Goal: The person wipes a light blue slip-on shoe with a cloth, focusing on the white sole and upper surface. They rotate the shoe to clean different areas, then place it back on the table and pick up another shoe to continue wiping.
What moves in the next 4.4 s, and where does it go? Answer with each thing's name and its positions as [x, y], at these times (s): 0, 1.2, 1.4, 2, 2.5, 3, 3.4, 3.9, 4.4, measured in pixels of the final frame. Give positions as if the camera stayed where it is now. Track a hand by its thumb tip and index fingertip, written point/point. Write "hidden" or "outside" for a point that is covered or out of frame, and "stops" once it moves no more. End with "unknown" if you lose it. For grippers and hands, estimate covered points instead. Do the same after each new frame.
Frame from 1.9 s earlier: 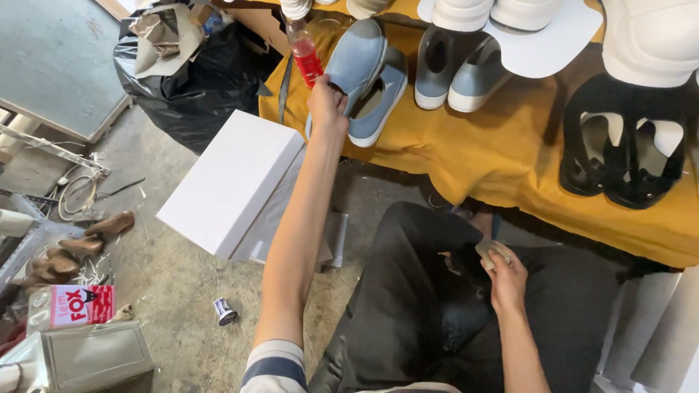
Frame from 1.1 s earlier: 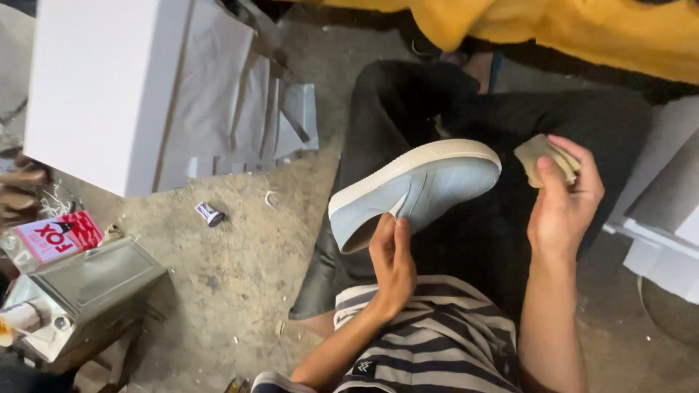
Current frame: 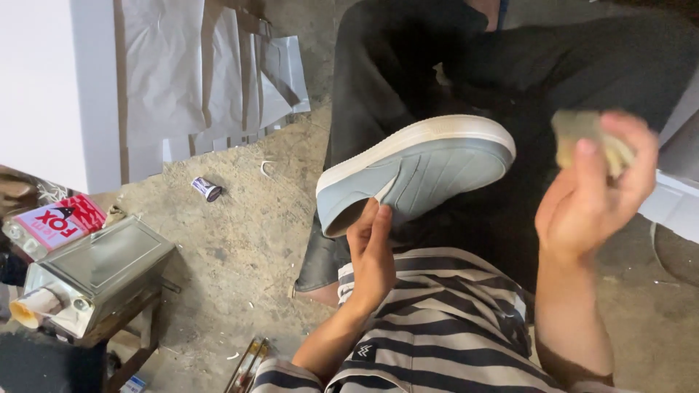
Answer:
light blue slip-on shoe: [415, 172] [410, 194] [405, 197] [419, 195] [435, 216] [431, 231] [439, 244] [437, 255] [438, 267]
folded beige cloth: [587, 140] [566, 176] [568, 179] [577, 188] [583, 195] hidden hidden hidden hidden
left hand: [383, 207]/[377, 239] [354, 224]/[376, 231] [390, 220]/[417, 227] [393, 223]/[425, 227] [400, 221]/[420, 243] [421, 170]/[401, 221] [419, 199]/[402, 239] [413, 220]/[427, 254] [413, 224]/[432, 265]
right hand: [582, 144]/[606, 127] [558, 174]/[568, 157] [460, 206]/[452, 201] [439, 230]/[418, 225] [566, 192]/[572, 173] [458, 273]/[449, 274] [436, 276]/[419, 278] [437, 295]/[421, 294] [441, 306]/[433, 304]

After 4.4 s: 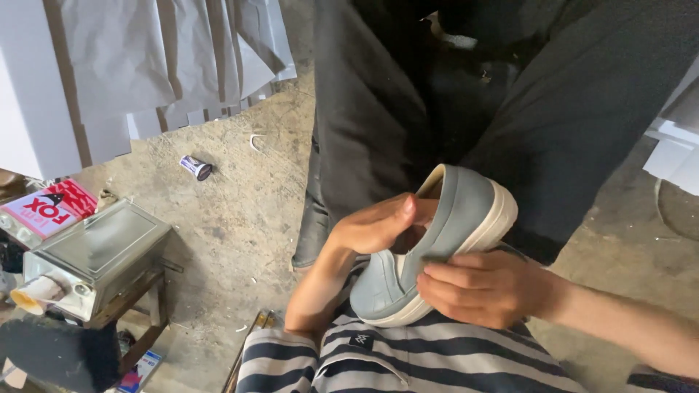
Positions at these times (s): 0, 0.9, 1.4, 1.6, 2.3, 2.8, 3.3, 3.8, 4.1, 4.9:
light blue slip-on shoe: [439, 238] [427, 245] [422, 253] [435, 248] [446, 252] [478, 185] [454, 174] [440, 165] [431, 161] [425, 194]
folded beige cloth: hidden hidden hidden [570, 181] [602, 114] [602, 242] hidden hidden hidden [458, 218]
left hand: [411, 193]/[433, 236] [397, 195]/[439, 234] [388, 219]/[434, 245] [393, 253]/[453, 231] [380, 307]/[420, 271] [518, 301]/[493, 234] [467, 254]/[441, 243] [488, 259]/[452, 240] [486, 256]/[451, 242] [474, 287]/[420, 255]
right hand: [443, 281]/[434, 278] [470, 243]/[455, 237] [503, 240]/[486, 248] [568, 196]/[551, 188] [596, 134]/[598, 111] [601, 236]/[581, 226] [480, 288]/[439, 263] [483, 250]/[446, 232] [491, 250]/[450, 226] [503, 237]/[478, 222]

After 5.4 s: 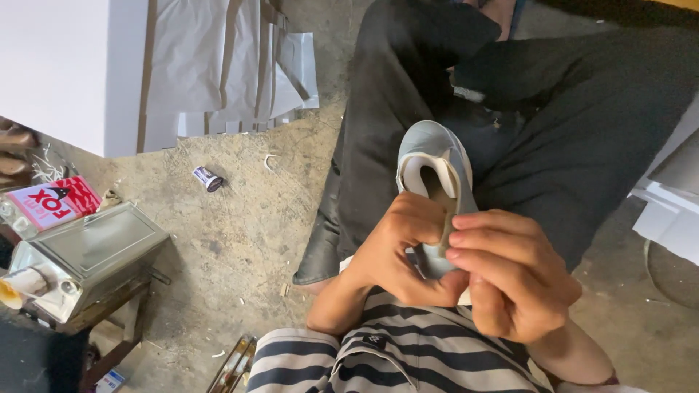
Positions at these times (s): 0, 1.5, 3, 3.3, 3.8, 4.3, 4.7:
light blue slip-on shoe: [439, 191] [457, 184] [421, 196] [430, 188] [423, 194] [429, 183] [418, 188]
folded beige cloth: hidden [478, 254] [449, 215] [437, 265] [458, 185] [418, 280] [481, 162]
left hand: [464, 263]/[415, 256] [450, 248]/[425, 248] [364, 253]/[389, 242] [373, 260]/[391, 248] [363, 261]/[380, 249] [364, 243]/[375, 239] [343, 241]/[366, 241]
right hand: [481, 263]/[458, 250] [458, 242]/[456, 230] [439, 198]/[439, 195] [435, 228]/[419, 230] [435, 185]/[431, 188] [429, 261]/[412, 248] [461, 157]/[470, 150]

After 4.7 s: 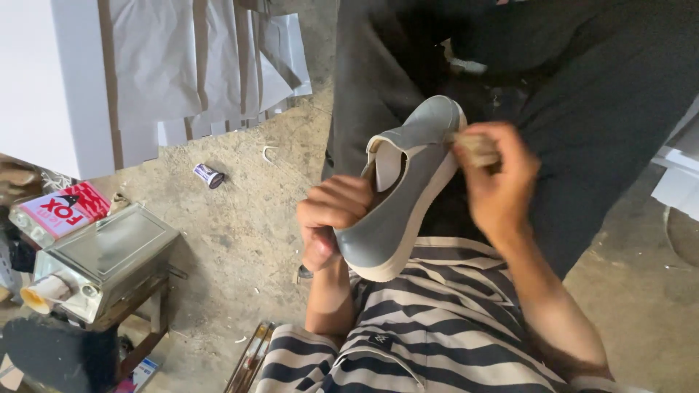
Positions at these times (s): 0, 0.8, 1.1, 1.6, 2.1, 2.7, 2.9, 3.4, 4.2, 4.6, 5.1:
light blue slip-on shoe: [404, 188] [421, 184] [438, 184] [434, 191] [433, 184] [396, 181] [379, 175] [391, 164] [392, 167] [417, 176] [424, 177]
folded beige cloth: [475, 150] [514, 161] [438, 289] [448, 280] [451, 271] [504, 106] [474, 121] [451, 140] [502, 69] [507, 154] [485, 171]
left hand: [326, 252]/[355, 245] [339, 219]/[386, 221] [377, 218]/[430, 213] [372, 223]/[417, 220] [354, 228]/[414, 221] [278, 218]/[335, 220] [278, 228]/[331, 220] [376, 232]/[350, 169] [389, 228]/[348, 177] [422, 226]/[373, 205] [418, 218]/[377, 228]
right hand: [454, 145]/[463, 138] [491, 159]/[509, 142] [436, 282]/[439, 264] [443, 267]/[447, 263] [439, 258]/[442, 245] [486, 109]/[486, 100] [458, 119]/[470, 113] [435, 132]/[432, 134] [486, 77]/[487, 67] [492, 144]/[503, 137] [460, 173]/[480, 158]

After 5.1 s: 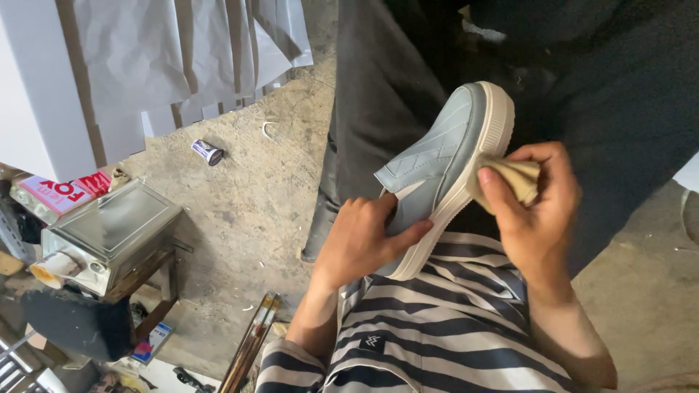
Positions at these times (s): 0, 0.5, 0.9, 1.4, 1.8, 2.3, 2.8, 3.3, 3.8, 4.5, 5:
light blue slip-on shoe: [439, 180] [450, 172] [444, 173] [439, 186] [455, 240] [458, 263] [463, 248] [475, 243] [488, 247] [474, 242] [472, 243]
folded beige cloth: [508, 180] [492, 187] [488, 176] [540, 97] [638, 175] [645, 200] [600, 197] [620, 268] [576, 292] [549, 262] [544, 254]
left hand: [431, 225]/[386, 232] [449, 224]/[410, 234] [443, 225]/[405, 234] [408, 216]/[392, 229] [401, 266]/[390, 277] [405, 286]/[393, 295] [444, 295]/[443, 274] [451, 300]/[414, 299] [467, 315]/[441, 306] [474, 309]/[459, 295] [472, 309]/[452, 301]
right hand: [480, 181]/[504, 164] [476, 164]/[495, 170] [474, 149]/[488, 157] [540, 87]/[550, 71] [642, 165]/[663, 137] [641, 188]/[659, 159] [586, 194]/[605, 174] [595, 260]/[621, 235] [546, 281]/[575, 266] [512, 250]/[541, 249] [512, 236]/[543, 240]

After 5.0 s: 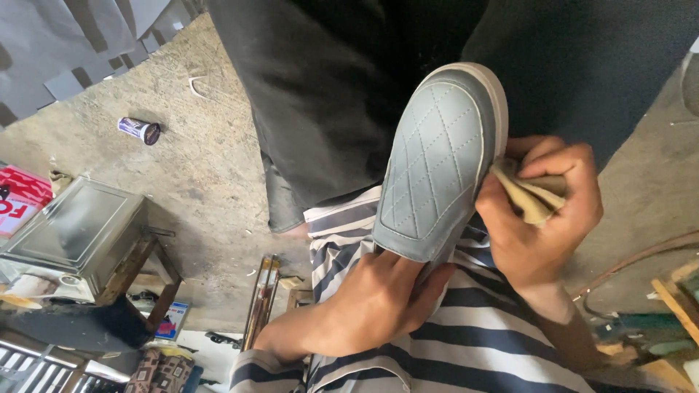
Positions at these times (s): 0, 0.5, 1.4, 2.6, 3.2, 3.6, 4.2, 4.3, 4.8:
light blue slip-on shoe: [437, 191] [443, 192] [427, 188] [418, 192] [419, 190] [417, 188] [422, 199] [426, 201] [411, 192]
folded beige cloth: [528, 193] [684, 164] [514, 200] [496, 133] [509, 160] [504, 180] [633, 210] [597, 212] [487, 161]
left hand: [447, 273]/[421, 268] [431, 272]/[405, 270] [425, 270]/[397, 262] [430, 248]/[408, 245] [424, 264]/[391, 264] [418, 261]/[397, 252] [396, 280]/[393, 232] [398, 281]/[377, 263] [425, 266]/[406, 261]
right hand: [485, 175]/[526, 175] outside/[668, 148] [468, 192]/[505, 176] [459, 130]/[484, 129] [470, 159]/[489, 146] [474, 172]/[492, 166] [625, 215]/[637, 180] [558, 221]/[573, 189] [447, 156]/[473, 155]

